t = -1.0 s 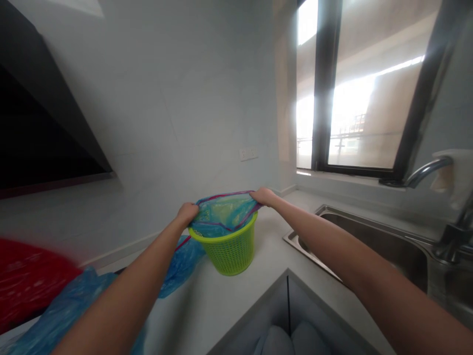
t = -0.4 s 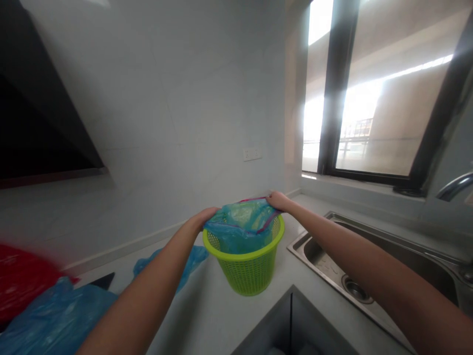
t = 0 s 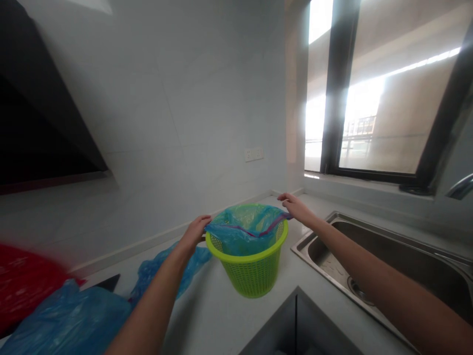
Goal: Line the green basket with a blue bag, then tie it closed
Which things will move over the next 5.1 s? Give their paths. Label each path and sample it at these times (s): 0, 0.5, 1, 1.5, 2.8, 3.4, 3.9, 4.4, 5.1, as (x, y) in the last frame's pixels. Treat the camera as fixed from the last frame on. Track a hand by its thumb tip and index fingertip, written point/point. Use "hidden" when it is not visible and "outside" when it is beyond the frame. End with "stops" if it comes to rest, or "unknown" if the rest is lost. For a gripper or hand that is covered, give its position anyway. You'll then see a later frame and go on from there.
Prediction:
blue bag with red drawstring: (246, 228) (249, 232) (250, 234) (250, 238) (246, 238) (259, 236) (251, 231) (252, 234) (256, 237)
green plastic basket: (250, 261) (252, 265) (253, 267) (254, 270) (252, 273) (262, 271) (256, 265) (256, 265) (259, 270)
left hand: (215, 224)/(217, 221) (205, 241)/(205, 242) (209, 265)/(213, 267) (221, 279)/(221, 266) (203, 242)/(200, 247) (231, 247)/(223, 251) (217, 232)/(215, 236) (220, 224)/(218, 229) (220, 212)/(220, 216)
right hand: (283, 208)/(276, 208) (288, 222)/(288, 228) (295, 248)/(294, 254) (288, 225)/(293, 240) (285, 217)/(294, 221) (291, 218)/(289, 215) (299, 227)/(298, 228) (294, 229)/(300, 233) (291, 226)/(300, 237)

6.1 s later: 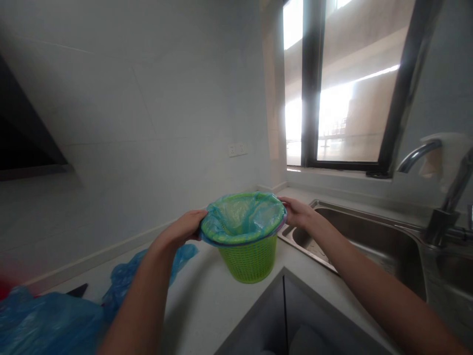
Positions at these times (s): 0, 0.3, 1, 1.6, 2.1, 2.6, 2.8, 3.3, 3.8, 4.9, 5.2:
blue bag with red drawstring: (244, 218) (244, 217) (242, 216) (239, 218) (239, 217) (237, 215) (239, 213) (238, 211) (238, 213) (229, 216) (229, 204)
left hand: (213, 214)/(212, 221) (210, 213)/(208, 216) (200, 207)/(201, 216) (193, 218)/(195, 216) (217, 247)/(213, 225) (236, 242)/(228, 230) (246, 239)/(232, 222) (211, 237)/(223, 236) (205, 215)/(208, 230) (189, 198)/(184, 192) (192, 207)/(187, 192)
right hand: (275, 201)/(275, 203) (281, 192)/(280, 196) (275, 198)/(277, 193) (286, 208)/(273, 193) (276, 224)/(276, 224) (260, 215)/(269, 220) (255, 221)/(266, 225) (263, 189)/(265, 192) (259, 194)/(259, 195) (258, 174)/(259, 180) (248, 169)/(251, 174)

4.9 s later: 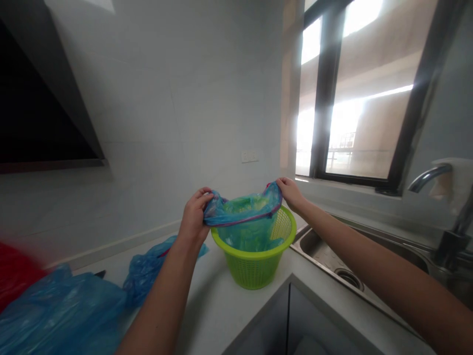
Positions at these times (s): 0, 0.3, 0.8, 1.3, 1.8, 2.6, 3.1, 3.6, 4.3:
blue bag with red drawstring: (246, 217) (248, 206) (247, 213) (254, 210) (256, 211) (253, 213) (254, 212) (254, 213) (250, 212)
left hand: (215, 198)/(210, 191) (214, 206)/(210, 192) (207, 201)/(206, 196) (211, 198)/(211, 201) (210, 203)/(208, 200) (214, 209)/(210, 202) (213, 199)/(208, 201) (215, 205)/(209, 197) (199, 191)/(195, 194)
right hand: (273, 181)/(274, 186) (267, 175)/(269, 181) (281, 197)/(284, 200) (299, 185)/(301, 179) (315, 184)/(317, 178) (307, 187)/(306, 182) (313, 190)/(313, 184) (312, 189)/(311, 181) (302, 195)/(307, 189)

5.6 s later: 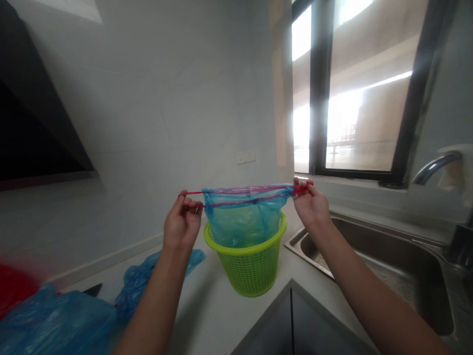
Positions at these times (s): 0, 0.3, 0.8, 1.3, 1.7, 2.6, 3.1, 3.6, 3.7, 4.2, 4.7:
blue bag with red drawstring: (245, 215) (245, 218) (248, 225) (256, 230) (253, 229) (250, 228) (246, 229) (247, 217) (248, 218) (248, 225) (256, 233)
left hand: (186, 197)/(185, 192) (187, 200)/(181, 201) (240, 196)/(240, 196) (257, 202)/(256, 205) (256, 201)/(249, 206) (243, 202)/(244, 199) (247, 205)/(247, 206) (205, 198)/(198, 194) (205, 196)/(199, 193) (213, 196)/(210, 198) (262, 210)/(259, 213)
right hand: (305, 185)/(310, 183) (302, 193)/(308, 194) (261, 190)/(262, 200) (252, 205)/(257, 214) (252, 194)/(251, 209) (252, 208)/(256, 209) (248, 206)/(244, 209) unknown

